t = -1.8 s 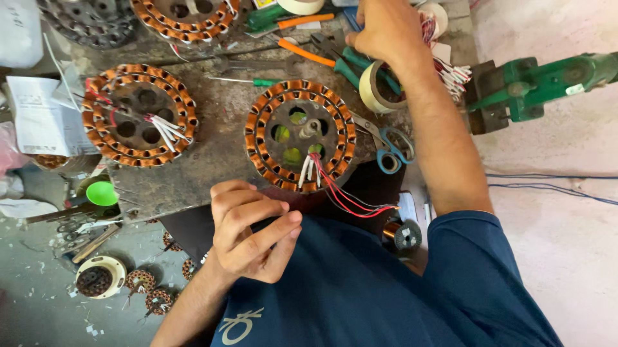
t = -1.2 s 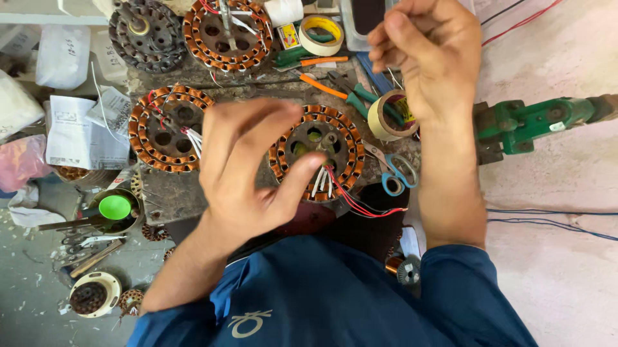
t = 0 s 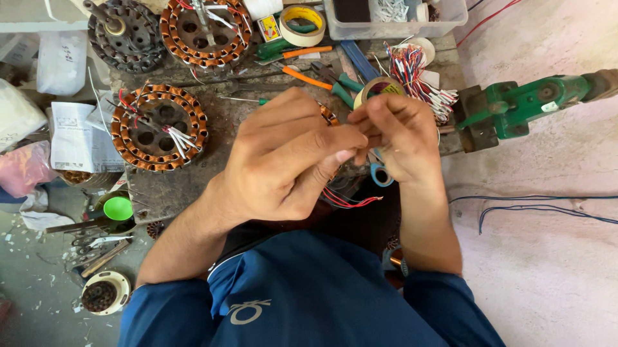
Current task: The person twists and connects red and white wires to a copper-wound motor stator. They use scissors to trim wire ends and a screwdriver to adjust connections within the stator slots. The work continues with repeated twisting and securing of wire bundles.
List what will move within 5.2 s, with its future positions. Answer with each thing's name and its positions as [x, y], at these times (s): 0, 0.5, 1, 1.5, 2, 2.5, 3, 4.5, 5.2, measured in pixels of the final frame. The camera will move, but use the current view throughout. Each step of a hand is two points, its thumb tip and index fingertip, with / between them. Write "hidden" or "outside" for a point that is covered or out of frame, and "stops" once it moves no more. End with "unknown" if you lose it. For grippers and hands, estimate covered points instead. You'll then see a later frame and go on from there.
blue-handled scissors: [377, 162] [375, 152] [375, 146] [404, 143] [371, 137] [376, 131] [364, 139] [344, 141] [344, 141]
thin copper wire strand: hidden [367, 135] [314, 91] [309, 68] [327, 38] [327, 37] hidden hidden hidden
left hand: [351, 151]/[359, 140] [332, 142]/[344, 136] [292, 94]/[297, 86] [290, 76]/[298, 65] [302, 40]/[313, 44] [301, 40]/[312, 44] outside/[299, 19] [348, 179]/[347, 151] [298, 154]/[298, 113]
right hand: [377, 97]/[364, 102] [382, 112]/[396, 109] [381, 173]/[387, 158] [399, 176]/[405, 153] [387, 185]/[361, 162] [374, 167]/[364, 149] [373, 147]/[380, 131] [372, 189]/[375, 164] [417, 134]/[428, 104]

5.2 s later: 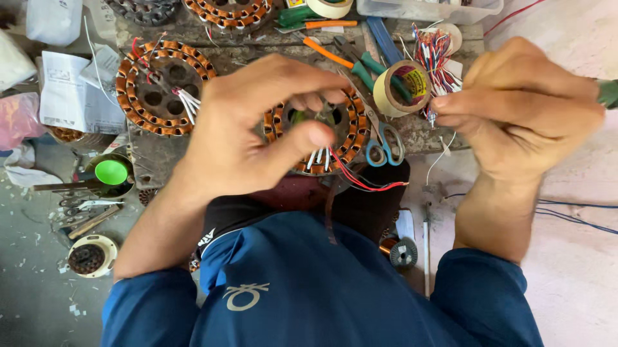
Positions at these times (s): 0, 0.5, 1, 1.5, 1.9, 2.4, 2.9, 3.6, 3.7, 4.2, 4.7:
thin copper wire strand: hidden hidden [367, 105] [350, 115] [364, 131] [374, 166] [430, 157] [510, 145] [511, 154] [426, 176] [442, 161]
left hand: [320, 134]/[325, 89] [346, 128]/[355, 111] [339, 120]/[344, 108] [321, 128]/[313, 122] [322, 151]/[311, 126] [338, 170]/[354, 162] [343, 187]/[350, 152] [311, 145]/[306, 119] [313, 145]/[308, 120] [328, 127]/[335, 111] [328, 132]/[328, 121]
right hand: [440, 126]/[456, 96] [403, 110]/[402, 91] [385, 103]/[393, 90] [407, 105]/[419, 89] [426, 125]/[436, 104] [402, 182]/[404, 168] [443, 159]/[411, 153] [501, 141]/[455, 136] [494, 142]/[452, 142] [424, 151]/[397, 160] [409, 148]/[387, 157]

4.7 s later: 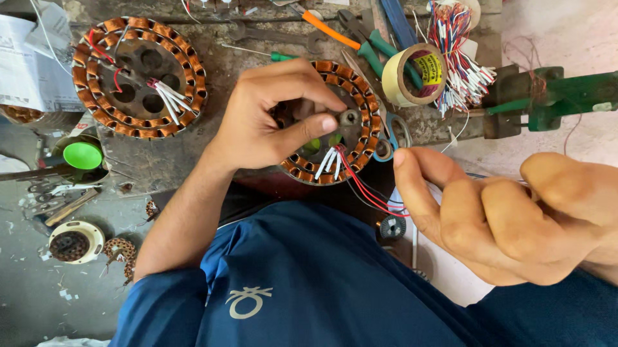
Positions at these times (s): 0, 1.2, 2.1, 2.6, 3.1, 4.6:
thin copper wire strand: [473, 175] [400, 152] hidden hidden [341, 85] hidden
left hand: [333, 121]/[333, 108] [281, 104]/[288, 94] [293, 116]/[297, 99] [343, 110]/[351, 93] [352, 111]/[354, 108] [354, 204]/[366, 180]
right hand: [432, 153]/[407, 165] [447, 152]/[427, 162] [376, 122]/[367, 97] [330, 137]/[341, 112] [327, 123]/[330, 111] [395, 125]/[376, 135]

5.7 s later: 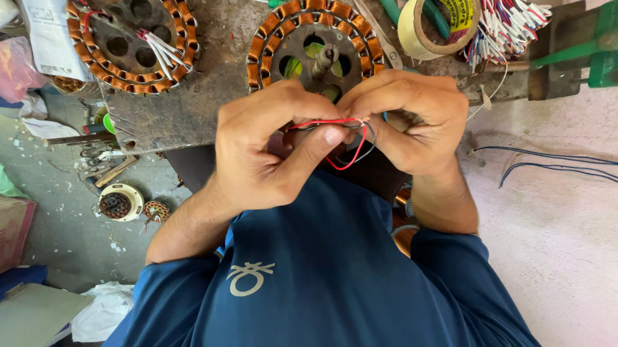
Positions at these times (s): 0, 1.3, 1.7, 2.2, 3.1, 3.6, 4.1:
red and black lead wires: [338, 125] [336, 138] [332, 125] [361, 153] [358, 163] [364, 165] [358, 159]
left hand: [343, 129]/[339, 115] [359, 146]/[345, 131] [336, 131]/[332, 131] [370, 154]/[357, 147] [376, 176]/[370, 165] [369, 185]/[358, 171] [369, 169]/[358, 161]
right hand: [357, 113]/[359, 110] [364, 120]/[383, 101] [375, 149]/[390, 75] [418, 142]/[469, 102] [378, 157]/[384, 152] [386, 155]/[399, 155] [392, 152]/[405, 141]

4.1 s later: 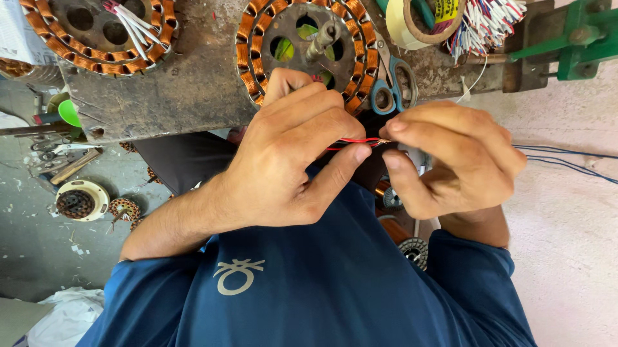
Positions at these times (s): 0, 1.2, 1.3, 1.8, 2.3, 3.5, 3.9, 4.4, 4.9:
red and black lead wires: [353, 143] [350, 150] [350, 151] [369, 143] [375, 141] [376, 147] [392, 144] [375, 153] [382, 153]
left hand: [365, 153]/[355, 144] [371, 159]/[361, 161] [372, 154]/[362, 158] [373, 148]/[369, 138] [377, 147]/[371, 134] [376, 144]/[377, 141] [374, 139]/[386, 138] [376, 154]/[370, 150] [372, 153]/[374, 143]
right hand: [388, 135]/[403, 123] [370, 157]/[389, 158] [377, 159]/[392, 165] [381, 131]/[401, 134] [387, 131]/[405, 128] [387, 130]/[395, 133] [397, 136]/[394, 134] [384, 140]/[396, 143] [392, 150]/[409, 135]

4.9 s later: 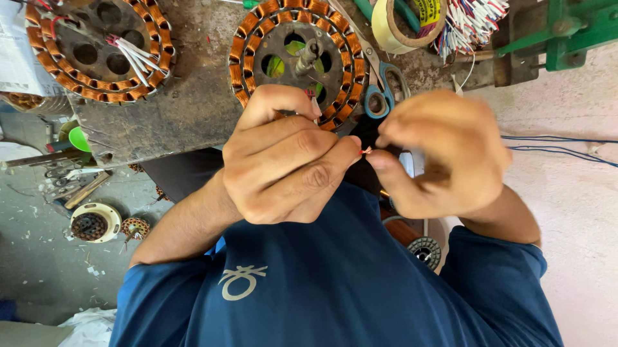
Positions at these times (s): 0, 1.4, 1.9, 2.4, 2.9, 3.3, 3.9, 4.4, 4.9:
red and black lead wires: [363, 152] [293, 137] [304, 111] [312, 111] [314, 119] [330, 125] [337, 136] [334, 132] [338, 140]
left hand: [355, 153]/[354, 143] [312, 146]/[292, 126] [294, 134]/[287, 114] [301, 127]/[295, 116] [301, 128]/[305, 117] [316, 125]/[327, 120] [331, 136]/[329, 143] [333, 137]/[329, 136] [334, 142]/[330, 142]
right hand: [376, 149]/[389, 134] [378, 99]/[388, 62] [331, 89]/[331, 84] [321, 95]/[319, 86] [330, 115]/[340, 102] [337, 125]/[342, 123] [337, 130]/[350, 127] [339, 128]/[348, 122] [347, 145]/[351, 133]

